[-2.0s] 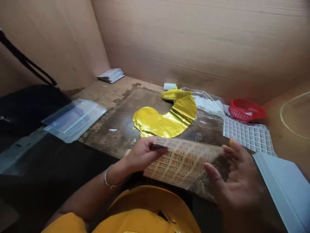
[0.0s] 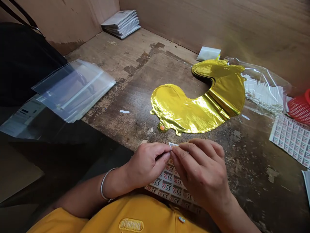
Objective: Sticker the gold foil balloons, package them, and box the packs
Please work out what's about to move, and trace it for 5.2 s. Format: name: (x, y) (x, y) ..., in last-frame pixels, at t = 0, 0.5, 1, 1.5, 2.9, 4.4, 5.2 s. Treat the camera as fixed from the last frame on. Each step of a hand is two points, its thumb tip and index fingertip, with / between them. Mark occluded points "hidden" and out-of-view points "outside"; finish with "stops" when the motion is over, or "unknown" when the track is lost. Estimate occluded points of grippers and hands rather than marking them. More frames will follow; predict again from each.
CE sticker sheet: (169, 181) (175, 182) (175, 181) (169, 185) (174, 169) (171, 167) (171, 171)
small CE sticker: (172, 146) (173, 148) (179, 147) (173, 152) (171, 121) (166, 122) hidden
left hand: (170, 154)/(174, 158) (172, 154)/(174, 159) (169, 154)/(175, 143) (178, 156)/(182, 157) (163, 143)/(162, 145) (163, 144)/(164, 144) (161, 146)/(158, 146)
right hand: (175, 153)/(172, 151) (177, 152)/(175, 149) (185, 144)/(181, 145) (175, 162)/(172, 162) (171, 118)/(172, 122) (168, 120)/(169, 123) (165, 129)/(163, 126)

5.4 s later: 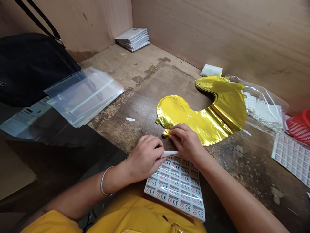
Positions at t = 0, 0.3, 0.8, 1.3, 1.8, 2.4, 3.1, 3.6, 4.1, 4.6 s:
CE sticker sheet: (177, 184) (177, 184) (179, 184) (180, 180) (180, 179) (182, 173) (191, 192) (189, 190) (179, 194) (178, 195)
gold foil balloon: (201, 123) (201, 121) (200, 123) (205, 117) (205, 100) (233, 99) stops
left hand: (165, 157)/(163, 155) (166, 158)/(162, 157) (170, 155)/(167, 154) (172, 152)/(171, 151) (172, 151)/(174, 151) (174, 151)/(179, 144) (190, 172)/(188, 167) (184, 164)/(183, 162) (182, 167)/(185, 169) (181, 169)/(179, 176)
right hand: (171, 134)/(169, 137) (176, 128)/(176, 133) (173, 137)/(169, 133) (178, 120)/(182, 124) (220, 104)/(219, 108) (243, 113)/(235, 111) (206, 173)/(204, 176) (208, 170)/(207, 166) (188, 169)/(186, 165) (186, 170)/(184, 171)

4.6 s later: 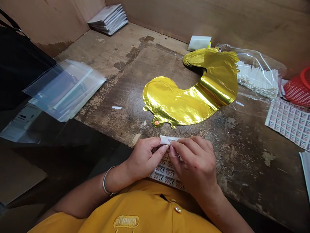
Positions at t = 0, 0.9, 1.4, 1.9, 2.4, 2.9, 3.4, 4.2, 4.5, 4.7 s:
CE sticker sheet: (166, 168) (167, 170) (173, 171) (165, 168) (174, 171) (173, 170) (169, 162) (167, 159) stops
small CE sticker: (172, 141) (171, 143) (173, 143) (172, 147) (175, 149) (174, 148) (167, 116) (161, 117) stops
left hand: (168, 145)/(168, 152) (167, 148)/(172, 127) (166, 146)/(173, 140) (173, 144)/(174, 146) (172, 151)/(174, 153) (173, 151)/(174, 154) (159, 141)/(160, 138) (159, 140)/(161, 136) stops
right hand: (172, 146)/(171, 147) (171, 146)/(170, 146) (177, 143)/(175, 146) (174, 150)/(170, 148) (177, 146)/(174, 144) (177, 147)/(177, 150) (170, 113)/(171, 116) (163, 115)/(163, 119) stops

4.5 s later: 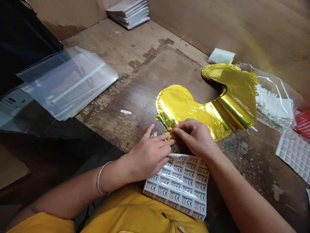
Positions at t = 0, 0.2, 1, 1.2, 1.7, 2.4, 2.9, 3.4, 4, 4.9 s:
CE sticker sheet: (178, 184) (178, 184) (177, 188) (178, 191) (181, 189) (184, 182) (185, 176) (183, 179) (181, 176) (190, 186)
gold foil balloon: (202, 115) (202, 115) (202, 115) (202, 115) (204, 111) (204, 109) (203, 108) (201, 114) (240, 88) (255, 92)
left hand: (169, 158)/(172, 153) (168, 158)/(172, 153) (167, 160)/(165, 158) (167, 163)/(166, 161) (170, 160)/(167, 159) (172, 154)/(169, 156) (176, 148)/(173, 147) (172, 152)/(172, 152) (171, 150)/(172, 150) (196, 186)/(189, 169)
right hand: (176, 129)/(175, 133) (176, 129)/(175, 133) (180, 136)/(172, 133) (172, 140)/(165, 134) (181, 125)/(183, 125) (180, 120)/(187, 125) (185, 120)/(191, 127) (192, 132)/(196, 131) (290, 75)/(285, 75) (210, 178)/(208, 175)

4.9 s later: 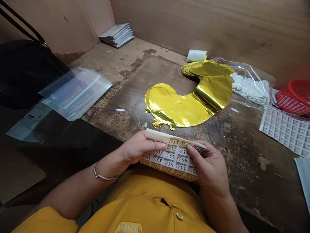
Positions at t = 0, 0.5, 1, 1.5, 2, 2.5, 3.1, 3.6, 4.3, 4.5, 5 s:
CE sticker sheet: (171, 155) (166, 158) (163, 160) (163, 161) (164, 162) (165, 161) (166, 161) (169, 160) (164, 160) stops
left hand: (170, 149)/(171, 144) (166, 145)/(172, 144) (168, 148)/(173, 148) (168, 149)/(171, 152) (167, 149)/(165, 159) (169, 148)/(167, 157) (169, 149)/(168, 159) (165, 147)/(170, 133) (167, 146)/(167, 139) (169, 144)/(165, 146) (169, 145)/(161, 148)
right hand: (187, 147)/(188, 148) (180, 153)/(176, 149) (172, 151)/(171, 146) (173, 149)/(172, 150) (171, 151)/(169, 151) (174, 149)/(173, 151) (173, 152)/(172, 153) (177, 146)/(176, 149) (171, 152)/(171, 148) stops

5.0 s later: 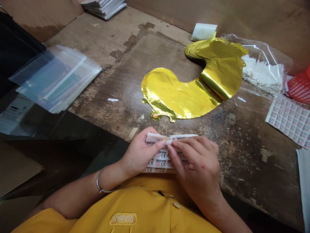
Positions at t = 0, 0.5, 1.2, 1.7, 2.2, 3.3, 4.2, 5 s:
CE sticker sheet: (164, 157) (164, 156) (168, 156) (165, 158) (167, 160) (177, 169) (165, 148) (164, 147)
small CE sticker: hidden hidden (173, 139) (173, 142) (173, 144) (176, 152) (163, 110) (160, 110)
left hand: (169, 140)/(159, 143) (168, 140)/(160, 140) (160, 141)/(164, 123) (158, 142)/(166, 139) (159, 146)/(170, 150) (173, 154)/(178, 156) (159, 136)/(157, 133) (159, 135)/(159, 130)
right hand: (172, 146)/(171, 145) (175, 144)/(173, 145) (179, 141)/(177, 144) (173, 147)/(174, 143) (176, 144)/(175, 147) (176, 151)/(176, 153) (165, 107)/(164, 110) (162, 107)/(162, 111)

